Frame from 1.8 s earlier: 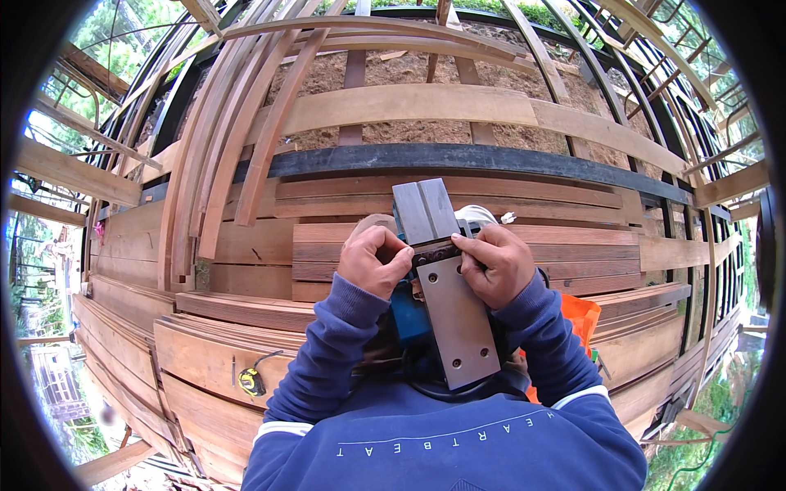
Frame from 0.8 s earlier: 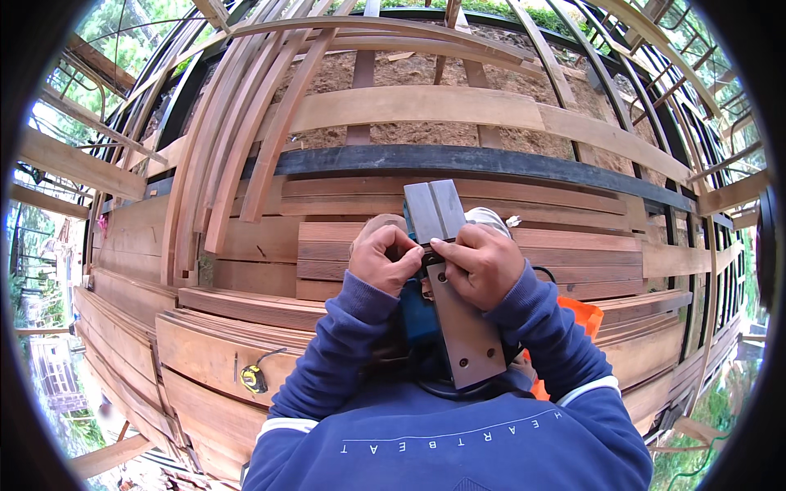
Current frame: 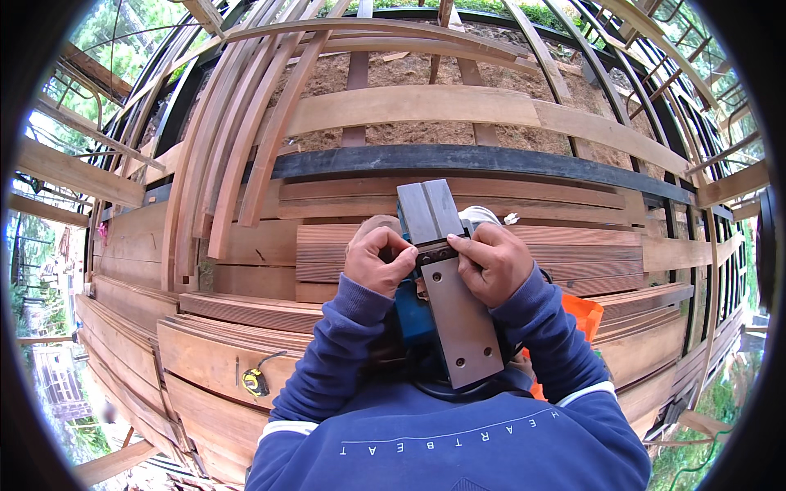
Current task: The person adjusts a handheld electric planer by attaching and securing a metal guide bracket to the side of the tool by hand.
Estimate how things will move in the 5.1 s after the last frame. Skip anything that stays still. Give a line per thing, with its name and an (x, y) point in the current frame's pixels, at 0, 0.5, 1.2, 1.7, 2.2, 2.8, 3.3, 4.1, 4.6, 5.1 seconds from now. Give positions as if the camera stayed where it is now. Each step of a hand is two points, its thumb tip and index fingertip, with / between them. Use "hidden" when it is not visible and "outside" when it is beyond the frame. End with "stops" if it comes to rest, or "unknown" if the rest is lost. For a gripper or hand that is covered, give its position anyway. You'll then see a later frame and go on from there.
left hand: (412, 249)/(405, 254) (408, 249)/(398, 236) (413, 244)/(396, 217) (422, 251)/(401, 222) (425, 246)/(401, 215) stops
right hand: (465, 259)/(455, 239) (471, 251)/(468, 218) (472, 247)/(479, 222) (469, 249)/(476, 241) (471, 247)/(476, 238) (466, 251)/(466, 237) (468, 250)/(467, 236) (462, 252)/(455, 240) (454, 254)/(447, 244) (438, 250)/(458, 245)

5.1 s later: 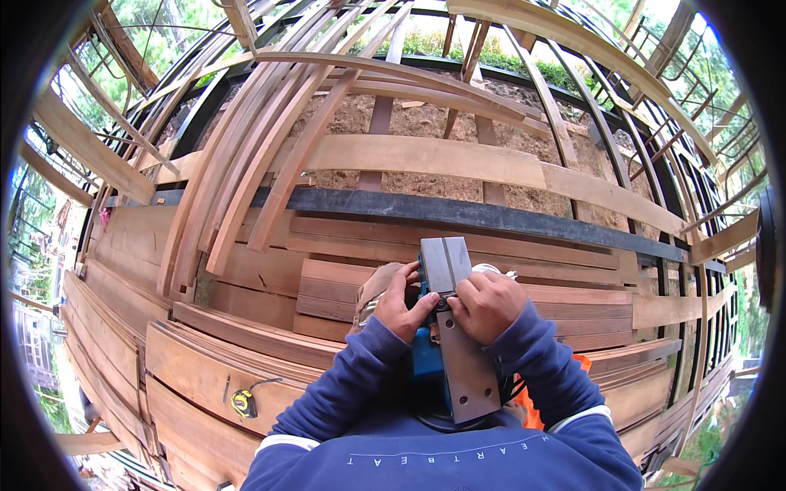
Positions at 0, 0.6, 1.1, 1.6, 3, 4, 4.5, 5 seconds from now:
left hand: (435, 296)/(416, 262) (432, 295)/(416, 262) (425, 294)/(413, 263) (417, 294)/(407, 266) (419, 293)/(408, 264) (423, 296)/(411, 264) (424, 299)/(410, 262) (432, 304)/(416, 260)

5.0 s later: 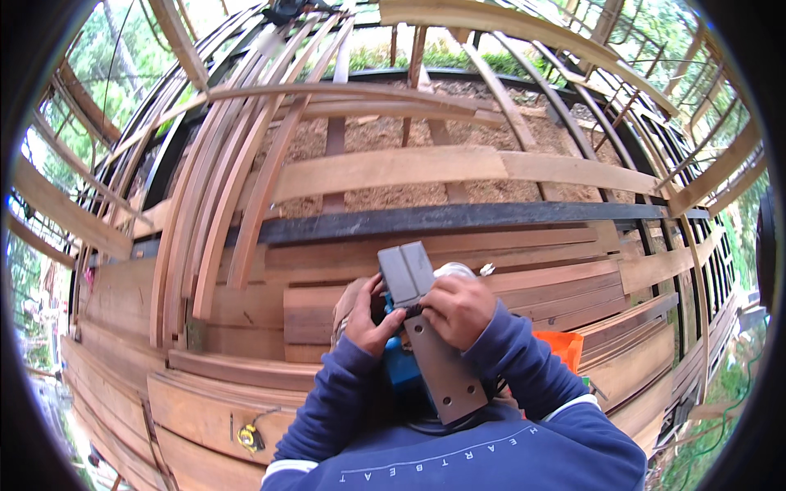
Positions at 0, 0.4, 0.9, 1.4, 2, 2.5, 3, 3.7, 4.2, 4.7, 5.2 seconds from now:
left hand: (404, 311)/(383, 272) (391, 305)/(378, 275) (394, 307)/(382, 280) (395, 308)/(383, 281) (397, 308)/(386, 281) (395, 307)/(386, 281) (405, 303)/(387, 283) (414, 309)/(384, 278) (416, 301)/(386, 274) (397, 296)/(364, 274) (323, 329)/(293, 312)
right hand: (430, 312)/(431, 306) (436, 309)/(435, 299) (433, 308)/(431, 299) (432, 306)/(433, 297) (431, 305)/(428, 296) (429, 306)/(432, 297) (442, 305)/(427, 302) (435, 306)/(428, 303) (438, 304)/(430, 301) (414, 295)/(404, 295) (342, 319)/(326, 312)

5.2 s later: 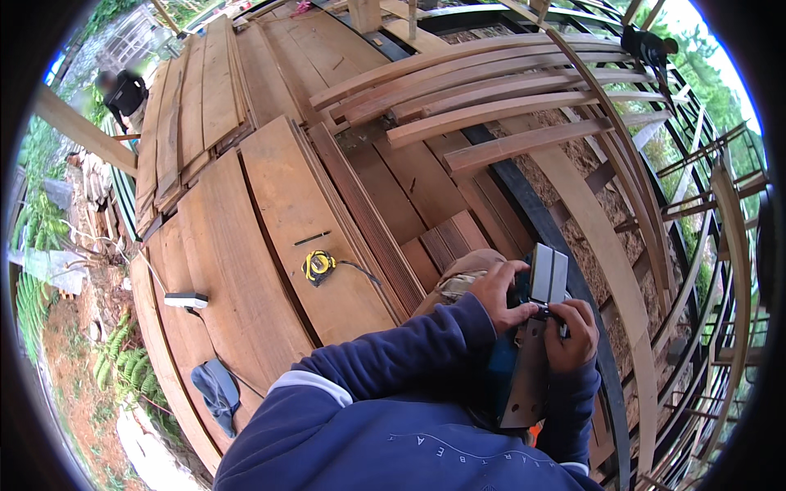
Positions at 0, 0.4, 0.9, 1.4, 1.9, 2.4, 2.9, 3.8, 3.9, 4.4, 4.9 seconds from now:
left hand: (533, 309)/(521, 266) (493, 301)/(483, 256) (487, 302)/(469, 256) (474, 310)/(483, 293) (471, 306)/(490, 291) (467, 308)/(496, 290) (463, 313)/(499, 290) (468, 313)/(501, 290) (472, 314)/(499, 290) (471, 315)/(497, 290) (465, 315)/(498, 300)
right hand: (553, 323)/(556, 308) (521, 312)/(523, 293) (516, 305)/(513, 290) (516, 307)/(511, 290) (518, 307)/(518, 291) (514, 304)/(516, 293) (514, 304)/(522, 297) (521, 303)/(520, 294) (521, 303)/(524, 291) (539, 302)/(533, 289) (541, 312)/(542, 288)

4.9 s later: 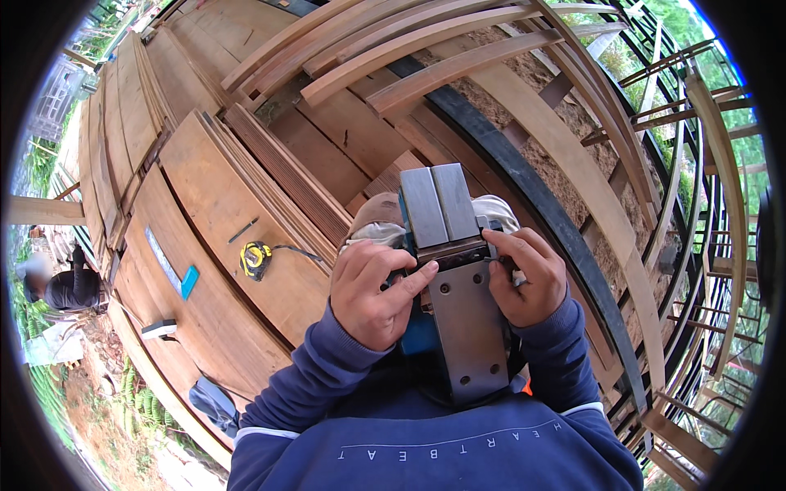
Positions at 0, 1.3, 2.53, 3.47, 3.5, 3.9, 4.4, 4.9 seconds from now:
left hand: (400, 289)/(434, 266) (412, 263)/(412, 248) (425, 254)/(405, 226) (430, 249)/(409, 224) (429, 249)/(408, 225) (432, 251)/(409, 225) (431, 251)/(410, 223) (419, 250)/(406, 223)
right hand: (498, 266)/(491, 236) (494, 263)/(485, 237) (474, 262)/(469, 247) (446, 250)/(470, 236) (447, 251)/(472, 237) (457, 248)/(473, 239) (452, 249)/(478, 242) (448, 257)/(479, 256)

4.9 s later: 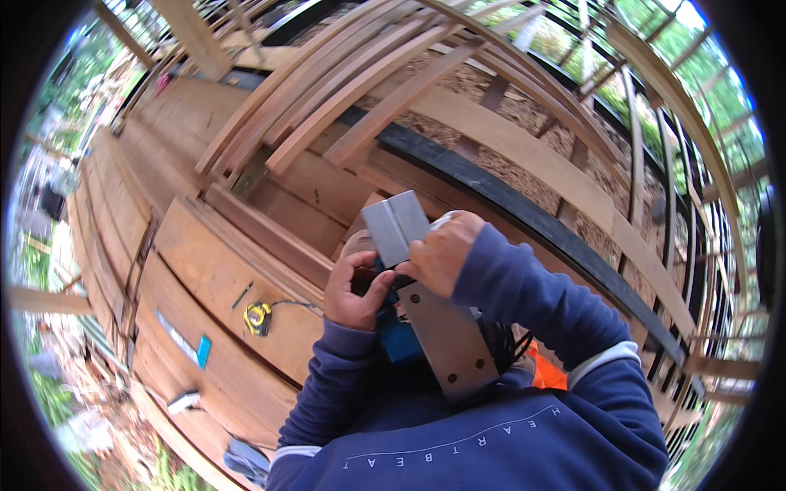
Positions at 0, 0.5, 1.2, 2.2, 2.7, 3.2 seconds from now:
metal T-handle socket wrench: hidden (564, 456) (564, 456) (652, 451) (700, 373) (697, 290)
left hand: (387, 273)/(371, 254) (416, 271)/(408, 257) (422, 240)/(418, 233) (467, 230)/(457, 222) (441, 218)/(435, 213) (451, 260)/(451, 246)
right hand: (409, 271)/(438, 263) (549, 337)/(553, 343) (531, 461)/(529, 462) (626, 433)/(623, 430) (676, 362)/(674, 348) (680, 288)/(674, 266)

